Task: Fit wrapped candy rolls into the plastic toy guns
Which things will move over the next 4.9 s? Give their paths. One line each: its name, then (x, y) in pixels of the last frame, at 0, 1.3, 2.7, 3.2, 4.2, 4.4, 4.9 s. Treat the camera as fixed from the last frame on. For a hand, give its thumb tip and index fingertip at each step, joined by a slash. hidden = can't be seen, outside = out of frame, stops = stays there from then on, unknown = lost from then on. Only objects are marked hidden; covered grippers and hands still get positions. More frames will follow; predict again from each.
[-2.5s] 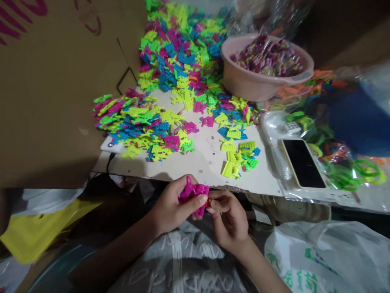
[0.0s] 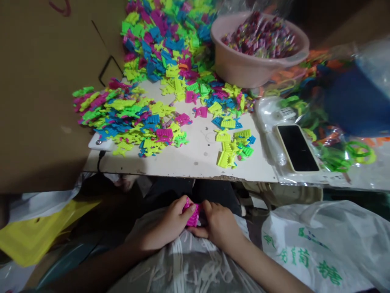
magenta plastic toy gun: (193, 213) (190, 221) (192, 166) (185, 163) (192, 208) (192, 215) (194, 216)
left hand: (193, 206)/(190, 213) (195, 213)/(189, 218) (188, 166)/(193, 167) (190, 167)/(193, 167) (199, 197)/(194, 203) (199, 205)/(193, 209) (201, 206)/(194, 210)
right hand: (184, 232)/(201, 215) (187, 236)/(196, 222) (246, 121)/(240, 161) (199, 117)/(207, 155) (189, 222)/(197, 209) (189, 228)/(197, 220) (191, 226)/(196, 223)

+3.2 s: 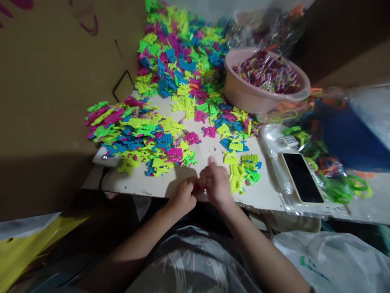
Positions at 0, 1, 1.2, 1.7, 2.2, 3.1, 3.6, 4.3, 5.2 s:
magenta plastic toy gun: (198, 189) (201, 237) (200, 245) (202, 246) (175, 155) hidden hidden hidden hidden
small heap of colorful toy guns: (238, 148) (238, 148) (238, 148) (238, 148) (238, 148) (238, 148) (234, 128) (230, 151) (231, 143)
left hand: (199, 188)/(202, 190) (209, 226)/(202, 231) (208, 234)/(201, 238) (210, 235)/(202, 239) (168, 158)/(173, 155) (134, 128)/(133, 118) (135, 123)/(134, 113) (221, 162)/(216, 141) (224, 171)/(227, 150)
right hand: (226, 152)/(227, 187) (197, 254)/(205, 238) (196, 261)/(204, 249) (198, 259)/(203, 253) (237, 203)/(232, 194) (185, 104)/(185, 95) (202, 118)/(202, 111) (233, 158)/(229, 147) (241, 158)/(241, 144)

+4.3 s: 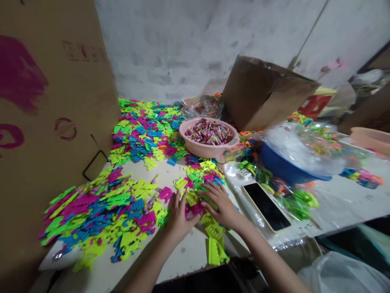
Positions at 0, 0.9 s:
small heap of colorful toy guns: (201, 199) (200, 191)
left hand: (196, 214)/(187, 192) (200, 224)/(197, 200)
right hand: (202, 208)/(197, 198) (209, 205)/(206, 192)

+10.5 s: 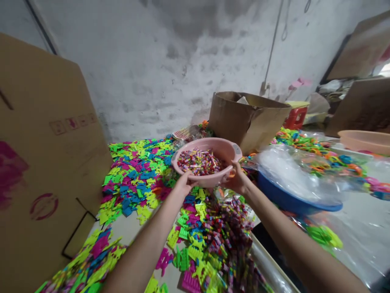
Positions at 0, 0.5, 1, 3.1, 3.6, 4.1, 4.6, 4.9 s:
pink plastic basin of candy: (206, 162) (222, 139) (204, 159) (195, 180) stops
small heap of colorful toy guns: (189, 243) (189, 243) (189, 243) (187, 244) (186, 252) (186, 247) (188, 248) (193, 249)
right hand: (227, 161)/(225, 170) (242, 154)/(243, 150) (223, 170)/(225, 167) outside outside outside outside outside

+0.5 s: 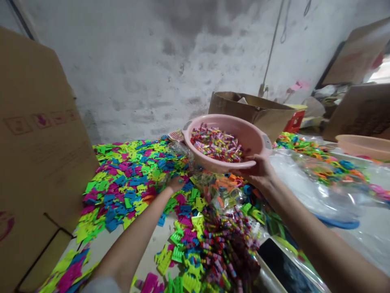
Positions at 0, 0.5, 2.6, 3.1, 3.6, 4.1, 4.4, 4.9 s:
pink plastic basin of candy: (224, 144) (202, 166) (191, 189) stops
small heap of colorful toy guns: (184, 248) (184, 248) (180, 268) (179, 279) (179, 270) (181, 271) (187, 273) (186, 277)
left hand: (189, 178)/(188, 176) (196, 202)/(198, 191) (173, 218)/(173, 215) (169, 255)/(176, 240) (162, 259)/(161, 252) (170, 248)/(168, 243) (184, 253)/(181, 244) outside/(209, 292)
right hand: (246, 161)/(247, 156) (223, 179)/(226, 175) outside outside outside outside outside unknown

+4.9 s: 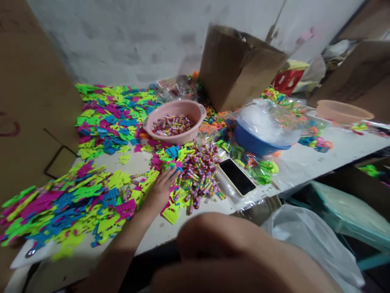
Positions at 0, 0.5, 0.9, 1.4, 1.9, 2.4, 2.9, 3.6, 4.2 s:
blue plastic toy gun: hidden hidden (167, 207) (166, 220) (166, 215) (169, 220) (172, 217) stops
wrapped candy roll: hidden hidden hidden hidden hidden hidden (194, 205) (191, 211) (186, 222)
left hand: (169, 184)/(181, 173) (165, 193)/(167, 174) (168, 206)/(171, 196) (174, 213)/(179, 210) (179, 210)/(180, 209) (176, 212)/(174, 204) (173, 210)/(173, 201) (178, 218)/(177, 214) (176, 216)/(177, 207)

